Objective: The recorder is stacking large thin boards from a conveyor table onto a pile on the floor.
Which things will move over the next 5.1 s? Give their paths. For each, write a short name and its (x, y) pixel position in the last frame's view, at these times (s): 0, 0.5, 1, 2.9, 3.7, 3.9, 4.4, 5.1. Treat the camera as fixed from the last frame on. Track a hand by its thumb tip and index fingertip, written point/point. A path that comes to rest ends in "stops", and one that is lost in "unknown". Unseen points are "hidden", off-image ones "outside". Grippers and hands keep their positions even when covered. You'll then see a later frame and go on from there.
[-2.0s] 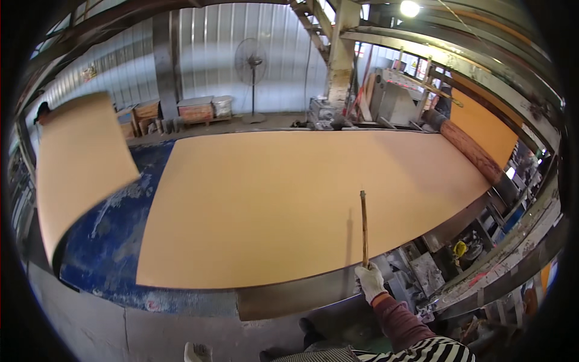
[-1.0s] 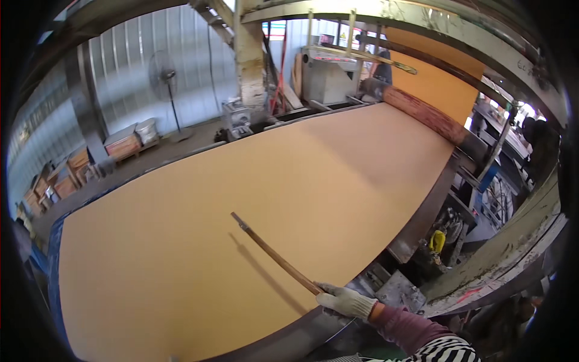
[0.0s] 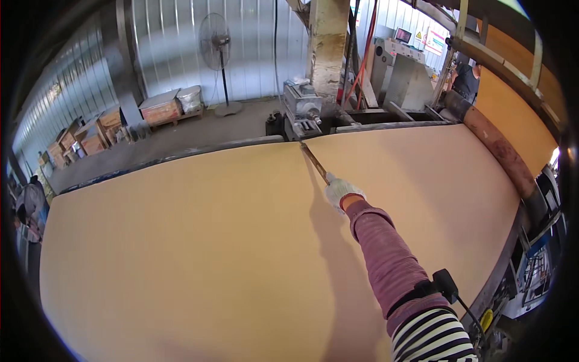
long wooden-handled knife: (317, 164) outside outside hidden hidden hidden hidden hidden
large thin tan and black board: (176, 258) (176, 258) (176, 258) (176, 258) (72, 276) (78, 279) (50, 254) (50, 254)
large thin tan and black board: hidden hidden (361, 234) (361, 234) (361, 234) (361, 234) (361, 234) (50, 244)
right hand: (331, 184)/(329, 174) outside unknown

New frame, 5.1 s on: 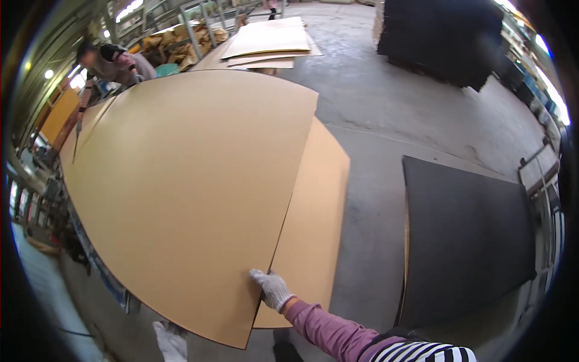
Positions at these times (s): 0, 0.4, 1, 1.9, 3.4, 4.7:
large thin tan and black board: (312, 217) (325, 230) hidden hidden hidden hidden
large thin tan and black board: (194, 190) (215, 193) (238, 207) (364, 174) (460, 246) (460, 242)
left hand: (158, 322)/(170, 319) (139, 296)/(153, 289) (137, 292)/(150, 285) unknown
right hand: (257, 270)/(257, 271) (301, 280)/(299, 281) (334, 289)/(346, 284) (382, 323)/(398, 298) (457, 314)/(452, 321) (415, 317)/(415, 317)

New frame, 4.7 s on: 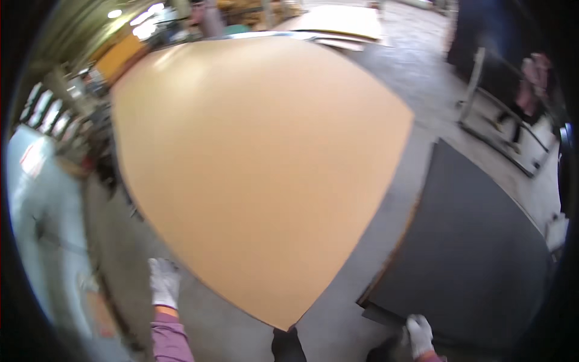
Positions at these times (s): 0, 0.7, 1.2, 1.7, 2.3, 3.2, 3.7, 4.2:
large thin tan and black board: (258, 154) (306, 156) (529, 247) (482, 273) (463, 247) (461, 232) stops
large thin tan and black board: hidden hidden hidden hidden hidden (196, 119) (201, 122) (236, 123)
left hand: (147, 262)/(162, 255) (167, 186)/(183, 181) (515, 272)/(522, 246) (408, 251)/(397, 245) (396, 259)/(384, 255) (238, 330)/(237, 331) (154, 201)/(164, 200) (157, 221)/(172, 219)
right hand: (410, 318)/(409, 319) (296, 293)/(310, 268) (469, 339)/(467, 328) (438, 335)/(437, 334) (433, 331)/(427, 330) (326, 316)/(327, 322) (311, 285)/(316, 279) (269, 263)/(271, 247)

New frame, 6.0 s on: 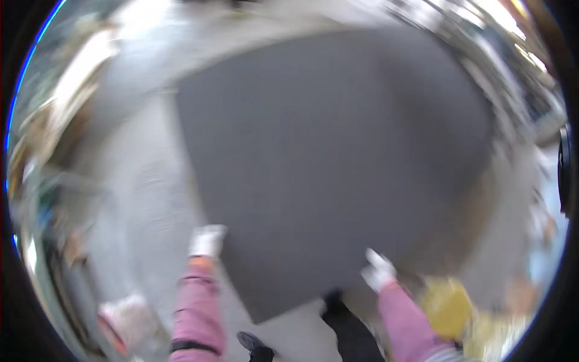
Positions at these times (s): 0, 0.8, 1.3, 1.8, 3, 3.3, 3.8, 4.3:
large thin tan and black board: (326, 158) (303, 212) (303, 212) (303, 212) (303, 212) (303, 212) hidden hidden
large thin tan and black board: hidden hidden hidden (67, 314) (64, 293) hidden (472, 136) (380, 189)
left hand: (211, 234)/(210, 230) outside (377, 354)/(384, 353) outside (153, 350)/(154, 345) unknown
right hand: (368, 253)/(365, 253) (414, 299)/(418, 298) (428, 298)/(431, 298) (400, 340)/(401, 343) outside/(192, 350) outside/(213, 349) outside (378, 309)/(379, 311)

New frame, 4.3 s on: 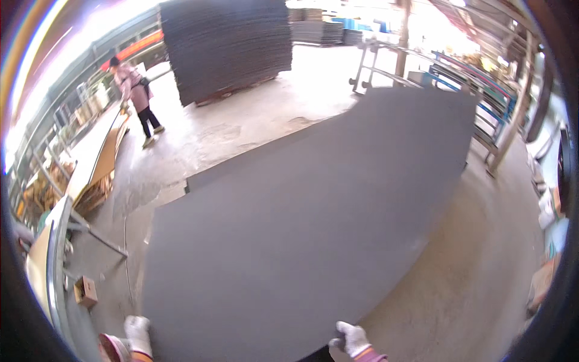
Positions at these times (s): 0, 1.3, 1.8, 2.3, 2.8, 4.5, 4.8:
large thin tan and black board: (308, 231) (316, 207) (316, 207) (316, 207) hidden hidden hidden
large thin tan and black board: hidden (74, 326) (110, 302) (109, 314) (366, 163) (336, 193) (336, 193)
left hand: (144, 317)/(144, 321) outside outside unknown
right hand: (338, 323)/(339, 326) (360, 348)/(367, 351) (341, 297)/(341, 300) (298, 337)/(300, 327) (309, 357)/(299, 342) unknown

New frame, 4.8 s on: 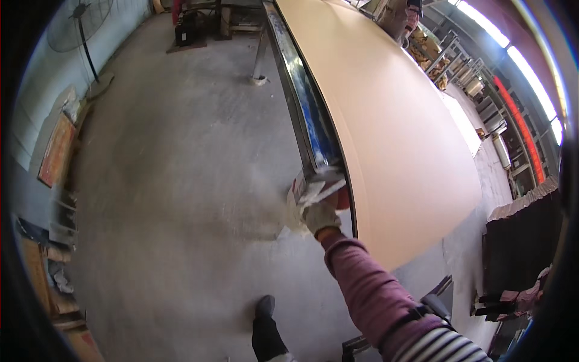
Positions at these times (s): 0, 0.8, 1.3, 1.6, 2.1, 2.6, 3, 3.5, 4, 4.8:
left hand: (295, 358)/(292, 357) (296, 282)/(288, 275) (328, 234)/(322, 243) (397, 251)/(383, 249) unknown
right hand: (302, 212)/(304, 212) (386, 307)/(376, 313) unknown

